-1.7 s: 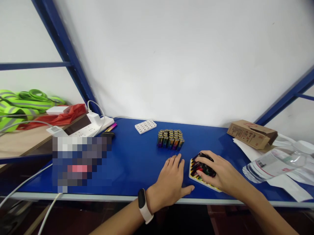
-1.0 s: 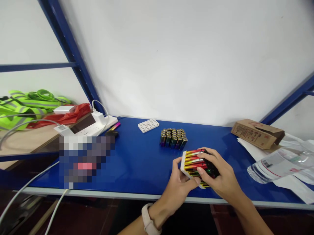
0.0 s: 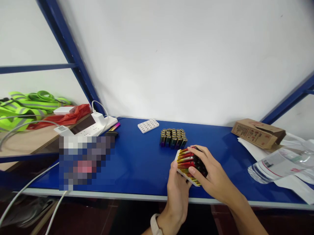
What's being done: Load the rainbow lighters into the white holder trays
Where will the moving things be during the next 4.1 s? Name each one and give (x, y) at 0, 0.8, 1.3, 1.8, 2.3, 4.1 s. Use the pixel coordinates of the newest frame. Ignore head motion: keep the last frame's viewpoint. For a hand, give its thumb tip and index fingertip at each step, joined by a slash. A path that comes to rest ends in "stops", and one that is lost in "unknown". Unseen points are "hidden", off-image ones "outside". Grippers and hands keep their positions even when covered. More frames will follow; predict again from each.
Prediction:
white tray of colorful lighters: (192, 165) (194, 166) (191, 166) (189, 166) (180, 166) (157, 162)
left hand: (175, 161)/(186, 154) (176, 155)/(182, 156) (177, 154)/(180, 159) (182, 155)/(177, 160) (173, 155)/(168, 148) (156, 151)/(149, 145)
right hand: (191, 167)/(188, 149) (237, 162)/(222, 150) (215, 161)/(205, 153) (208, 161)/(204, 160) (199, 162)/(195, 161) (173, 151)/(164, 151)

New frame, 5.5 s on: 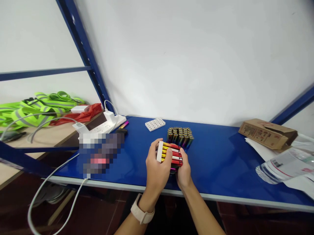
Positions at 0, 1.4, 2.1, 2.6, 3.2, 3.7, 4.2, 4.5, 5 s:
white tray of colorful lighters: (170, 157) (170, 156) (178, 155) (179, 155) stops
left hand: (169, 148)/(162, 139) (170, 152)/(163, 139) (184, 158)/(177, 137) (188, 176)/(180, 136) (195, 166)/(186, 137) (194, 165)/(185, 137) (200, 166)/(189, 138) (199, 166)/(190, 139) (194, 166)/(190, 138)
right hand: (181, 148)/(172, 146) (179, 145)/(172, 145) (187, 149)/(180, 146) (188, 149)/(181, 146) (190, 150)/(185, 146) (188, 150)/(185, 144) (197, 151)/(188, 148) (189, 151)/(187, 150) (188, 151)/(186, 149)

